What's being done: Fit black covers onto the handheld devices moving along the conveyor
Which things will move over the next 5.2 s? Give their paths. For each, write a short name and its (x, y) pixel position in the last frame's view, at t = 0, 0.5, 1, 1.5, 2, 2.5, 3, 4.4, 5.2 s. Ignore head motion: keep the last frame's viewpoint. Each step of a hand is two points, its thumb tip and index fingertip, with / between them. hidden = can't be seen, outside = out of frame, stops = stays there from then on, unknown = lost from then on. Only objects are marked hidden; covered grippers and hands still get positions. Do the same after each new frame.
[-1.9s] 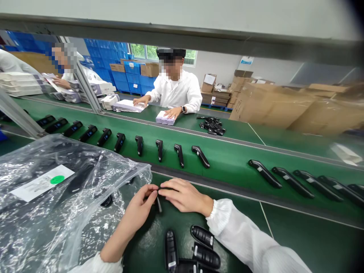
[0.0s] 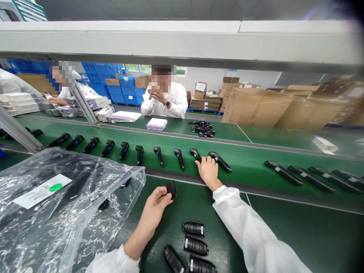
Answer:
black plastic cover: (171, 189) (188, 165) hidden hidden hidden hidden hidden hidden hidden
black plastic cover: (193, 228) (193, 228) (180, 197) (169, 187) (192, 163) hidden hidden hidden hidden
black plastic cover: (196, 246) (196, 246) (196, 246) (196, 246) (196, 234) (166, 196) (184, 163) hidden hidden
black plastic cover: (173, 259) (173, 259) (173, 259) (173, 259) (173, 259) (173, 259) (173, 251) hidden hidden
black plastic cover: (202, 266) (202, 266) (202, 266) (202, 266) (202, 266) (202, 266) (202, 266) (196, 239) (163, 192)
left hand: (173, 194)/(171, 195) (189, 210)/(188, 197) (177, 197)/(179, 197) (170, 190)/(170, 192) (193, 227)/(194, 232) (167, 188)/(168, 191) (171, 253)/(176, 247) (211, 265)/(216, 259) (169, 204)/(170, 209)
right hand: (199, 162)/(203, 160) (187, 168)/(185, 165) (197, 162)/(196, 158) (169, 184)/(171, 181) (192, 165)/(193, 160) (166, 202)/(161, 198) (184, 165)/(185, 158) (187, 165)/(184, 158) (178, 169)/(173, 170)

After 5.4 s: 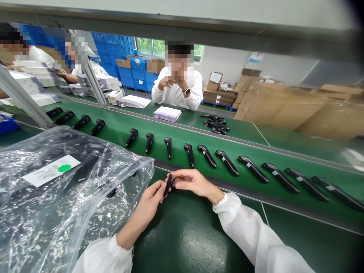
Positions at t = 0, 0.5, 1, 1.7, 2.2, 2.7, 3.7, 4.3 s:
black plastic cover: (168, 185) (200, 160) hidden hidden hidden hidden hidden hidden
black plastic cover: (179, 199) (171, 185) (172, 184) (196, 157) hidden hidden hidden hidden
black plastic cover: hidden hidden hidden (138, 175) (167, 186) (190, 156) hidden hidden
left hand: (167, 184)/(168, 195) (168, 193)/(170, 190) (170, 186)/(167, 191) (137, 178)/(138, 172) (161, 187)/(164, 190) (117, 188)/(120, 179) (116, 179)/(116, 172) (109, 182)/(114, 175)
right hand: (175, 187)/(169, 178) (201, 161)/(199, 158) (192, 162)/(191, 153) (197, 161)/(196, 154) (171, 191)/(164, 180) (191, 161)/(191, 154) (184, 159)/(182, 156) (187, 154)/(190, 149)

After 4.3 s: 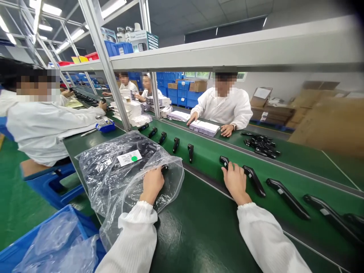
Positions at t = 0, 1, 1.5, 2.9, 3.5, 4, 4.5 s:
black plastic cover: (164, 168) (185, 190) (209, 169) hidden hidden hidden hidden
black plastic cover: hidden (176, 186) (180, 174) (211, 162) hidden hidden hidden
left hand: (160, 173)/(163, 169) (184, 188)/(183, 185) (188, 176)/(187, 176) (164, 173)/(164, 170) (159, 154)/(149, 149) (163, 157)/(159, 154) (192, 198)/(190, 189)
right hand: (226, 167)/(229, 163) (189, 184)/(186, 176) (209, 167)/(208, 165) (210, 165)/(209, 163) (216, 164)/(221, 159) (209, 173)/(206, 171) (198, 199)/(192, 189)

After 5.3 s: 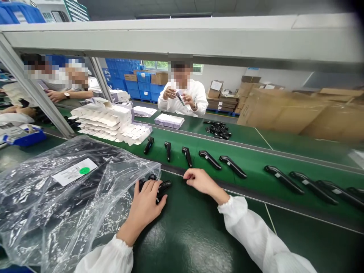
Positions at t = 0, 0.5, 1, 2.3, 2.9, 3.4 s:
black plastic cover: (164, 186) (172, 179) (169, 185) hidden hidden hidden
black plastic cover: hidden hidden hidden (169, 187) (168, 184) (188, 160)
left hand: (164, 194)/(164, 185) (170, 186)/(173, 185) (168, 183)/(166, 191) (164, 181)/(161, 180) (167, 185)/(164, 182) (166, 188)/(167, 185)
right hand: (188, 182)/(184, 181) (198, 163)/(197, 157) (170, 189)/(165, 186) (204, 161)/(203, 150) (170, 186)/(167, 184) (187, 164)/(186, 161)

